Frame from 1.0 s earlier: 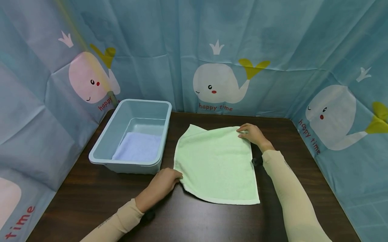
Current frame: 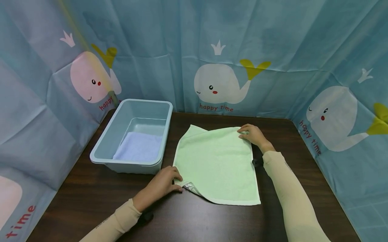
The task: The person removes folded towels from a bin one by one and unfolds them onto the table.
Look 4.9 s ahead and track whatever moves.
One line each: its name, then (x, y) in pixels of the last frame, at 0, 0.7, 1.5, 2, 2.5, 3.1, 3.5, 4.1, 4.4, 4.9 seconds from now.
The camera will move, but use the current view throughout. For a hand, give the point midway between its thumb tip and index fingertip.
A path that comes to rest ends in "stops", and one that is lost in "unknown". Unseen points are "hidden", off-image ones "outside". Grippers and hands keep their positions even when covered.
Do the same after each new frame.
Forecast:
right hand: (235, 134) (235, 134) (235, 134) (235, 134) (204, 127) (187, 133) (184, 132) (178, 130) (177, 129) unknown

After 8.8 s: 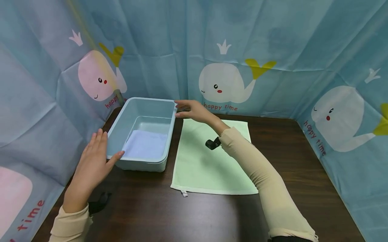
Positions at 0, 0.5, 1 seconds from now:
right hand: (171, 109) (149, 105) unknown

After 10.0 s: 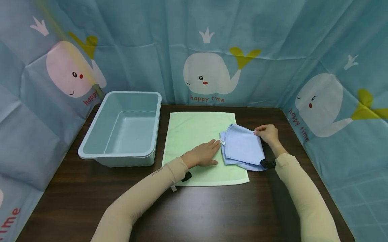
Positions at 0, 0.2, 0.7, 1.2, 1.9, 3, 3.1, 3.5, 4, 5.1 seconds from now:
left hand: (216, 155) (217, 157) (219, 170) unknown
right hand: (253, 131) (253, 132) (253, 132) (251, 129) (224, 148) (225, 150) (225, 150) (225, 149) (225, 148) (222, 146)

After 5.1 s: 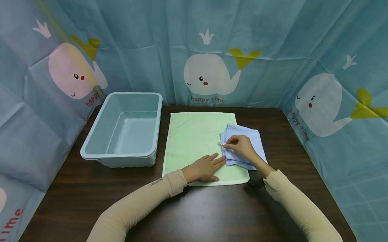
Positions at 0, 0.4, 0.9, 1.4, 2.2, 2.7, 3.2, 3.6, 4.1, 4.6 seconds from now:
right hand: (223, 146) (225, 156) (225, 157) (225, 155) (223, 156) (223, 156) (226, 153) (230, 149) (248, 144) (273, 143)

